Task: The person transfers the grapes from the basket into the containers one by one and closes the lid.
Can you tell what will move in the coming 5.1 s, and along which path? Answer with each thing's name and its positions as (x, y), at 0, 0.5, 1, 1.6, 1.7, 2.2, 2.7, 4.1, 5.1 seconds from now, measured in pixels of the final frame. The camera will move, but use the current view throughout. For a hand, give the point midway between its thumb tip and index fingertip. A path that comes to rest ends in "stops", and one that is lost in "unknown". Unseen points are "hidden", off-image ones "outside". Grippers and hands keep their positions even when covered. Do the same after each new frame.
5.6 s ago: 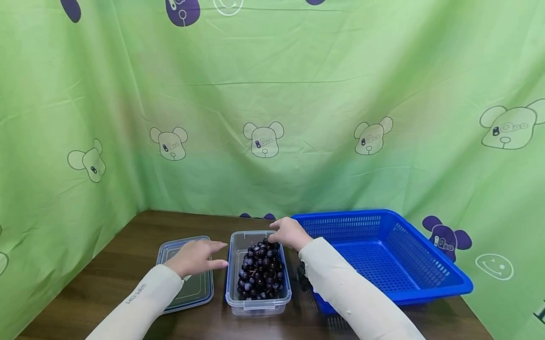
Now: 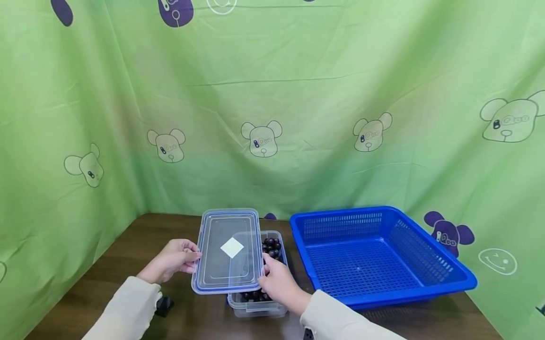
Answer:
clear plastic lid with diamond sticker: (229, 249) (252, 243) (254, 238) (251, 236) (252, 235) (254, 226) (262, 218) (258, 227) (257, 244)
left hand: (216, 256) (238, 246) (239, 241) (235, 238) (235, 238) (241, 227) (247, 224) (244, 217) (249, 237)
right hand: (277, 266) (299, 264) (303, 243) (295, 239) (296, 238) (304, 228) (309, 219) (298, 214) (292, 234)

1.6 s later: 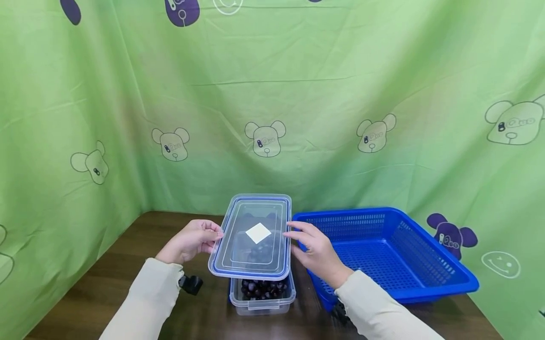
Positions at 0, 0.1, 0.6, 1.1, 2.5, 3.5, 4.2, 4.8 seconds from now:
clear plastic lid with diamond sticker: (255, 235) (256, 234) (257, 225) (265, 218) (261, 226) (260, 244) (261, 251) (261, 252)
left hand: (238, 237) (238, 237) (244, 226) (250, 223) (247, 216) (252, 237) (254, 245) (252, 246)
right hand: (298, 239) (299, 237) (307, 228) (312, 219) (301, 214) (294, 234) (296, 246) (296, 248)

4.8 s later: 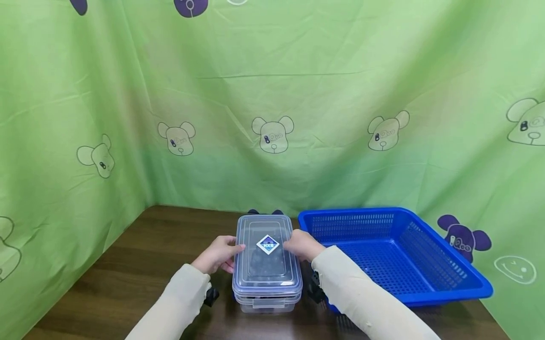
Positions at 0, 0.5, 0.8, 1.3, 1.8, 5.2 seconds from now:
left hand: (258, 245) (260, 250) (260, 250) (260, 251) (260, 251) (260, 258)

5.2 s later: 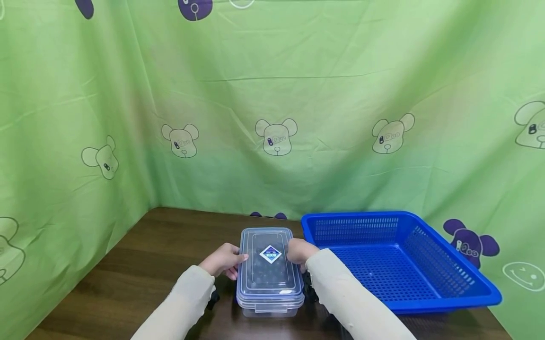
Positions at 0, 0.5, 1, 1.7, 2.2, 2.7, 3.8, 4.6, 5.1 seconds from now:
clear plastic lid with diamond sticker: (269, 261) (269, 261) (267, 264) (245, 263) stops
clear plastic container with blue latches: (270, 283) (270, 283) (267, 282) (244, 281) stops
left hand: (263, 261) (263, 261) (260, 263) (237, 257) (236, 257) (236, 258) (236, 257) (237, 260) (236, 255)
right hand: (305, 258) (307, 259) (304, 265) (285, 256) (289, 262) (283, 268) (285, 262) (287, 257) (287, 254)

